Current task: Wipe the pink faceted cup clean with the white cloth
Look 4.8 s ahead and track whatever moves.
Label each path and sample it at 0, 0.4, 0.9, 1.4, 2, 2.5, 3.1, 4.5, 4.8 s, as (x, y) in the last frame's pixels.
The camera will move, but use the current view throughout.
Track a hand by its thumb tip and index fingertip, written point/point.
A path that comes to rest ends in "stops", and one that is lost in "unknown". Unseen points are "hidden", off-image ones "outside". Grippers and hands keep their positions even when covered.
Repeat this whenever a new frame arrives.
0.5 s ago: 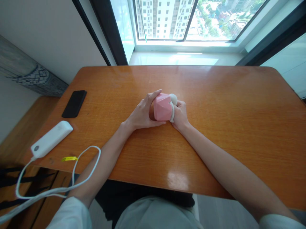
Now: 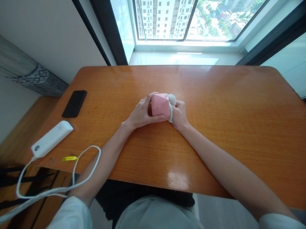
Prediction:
left hand: (166, 120)/(161, 95) (164, 110)/(159, 98) (152, 101)/(155, 90) (164, 128)/(163, 95) (162, 122)/(161, 95) (164, 123)/(157, 92) (163, 127)/(161, 97) (163, 124)/(165, 100) (163, 124)/(159, 97)
right hand: (161, 102)/(170, 111) (160, 104)/(168, 112) (160, 105)/(166, 112) (160, 102)/(166, 110) (160, 103)/(163, 109) (158, 106)/(158, 108) (161, 104)/(162, 109) (160, 103)/(164, 110) (157, 105)/(160, 110)

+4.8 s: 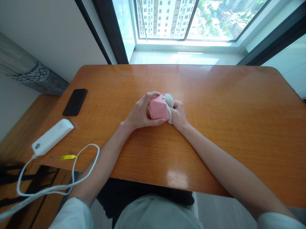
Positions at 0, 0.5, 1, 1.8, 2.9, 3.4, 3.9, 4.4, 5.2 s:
pink faceted cup: (158, 108) (158, 109) (158, 108) (158, 110) (156, 111) (156, 114) (158, 111) stops
left hand: (164, 123)/(160, 96) (163, 124)/(163, 96) (166, 119)/(164, 97) (163, 119)/(164, 101) (163, 116)/(163, 102) (154, 98)/(159, 101) (162, 116)/(163, 102) (152, 95)/(156, 101) (158, 104)/(158, 97)

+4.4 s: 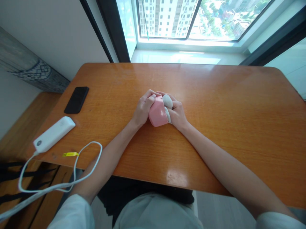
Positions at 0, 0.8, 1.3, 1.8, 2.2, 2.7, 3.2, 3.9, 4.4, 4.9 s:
pink faceted cup: (158, 111) (160, 111) (165, 105) (176, 92) (196, 79) (213, 72) (203, 75) (180, 91) (168, 106) (159, 109)
white cloth: (168, 105) (169, 104) (176, 97) (180, 112) (193, 102) (204, 97) (198, 101) (183, 109) (176, 96) (172, 107)
left hand: (155, 94)/(159, 100) (161, 103)/(161, 95) (143, 89)/(154, 86) (148, 90)/(185, 106) (144, 86)/(163, 84) (162, 100)/(161, 94) (189, 182)/(201, 159) (161, 116)/(162, 91) (162, 116)/(169, 107) (161, 120)/(163, 96)
right hand: (158, 107)/(157, 109) (158, 105)/(160, 112) (166, 99)/(167, 103) (181, 85)/(178, 94) (210, 69)/(201, 76) (220, 69)/(218, 78) (218, 65)/(204, 74) (187, 82)/(182, 90) (164, 100)/(165, 102) (163, 105)/(161, 108)

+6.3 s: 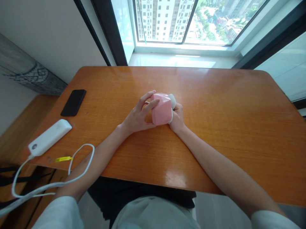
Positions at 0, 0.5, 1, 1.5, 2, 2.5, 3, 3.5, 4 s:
pink faceted cup: (162, 109) (160, 108) (153, 112) (160, 111) (153, 113) (152, 113) (152, 113) stops
white cloth: (172, 102) (173, 105) (166, 110) (171, 104) (165, 111) stops
left hand: (160, 125)/(157, 100) (160, 131)/(151, 92) (156, 123)/(157, 103) (161, 128)/(156, 98) (150, 117)/(155, 114) (152, 117)/(159, 109) (151, 115)/(155, 114) (152, 115)/(157, 107) (155, 118)/(156, 105)
right hand: (159, 105)/(160, 109) (162, 105)/(161, 108) (158, 110)/(156, 113) (157, 108)/(157, 109) (158, 113)/(155, 116) (159, 113)/(155, 116) (157, 114)/(156, 119) (160, 109)/(154, 110) (161, 109)/(155, 110)

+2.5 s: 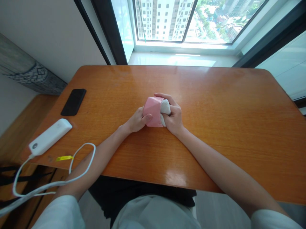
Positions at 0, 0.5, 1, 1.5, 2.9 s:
left hand: (152, 116)/(159, 108) (151, 113)/(155, 113) (153, 114)/(157, 106) (155, 117)/(157, 104) (156, 123)/(153, 98)
right hand: (159, 112)/(155, 115) (158, 113)/(157, 118) (161, 108)/(154, 109) (161, 108)/(155, 109) (160, 105)/(156, 105)

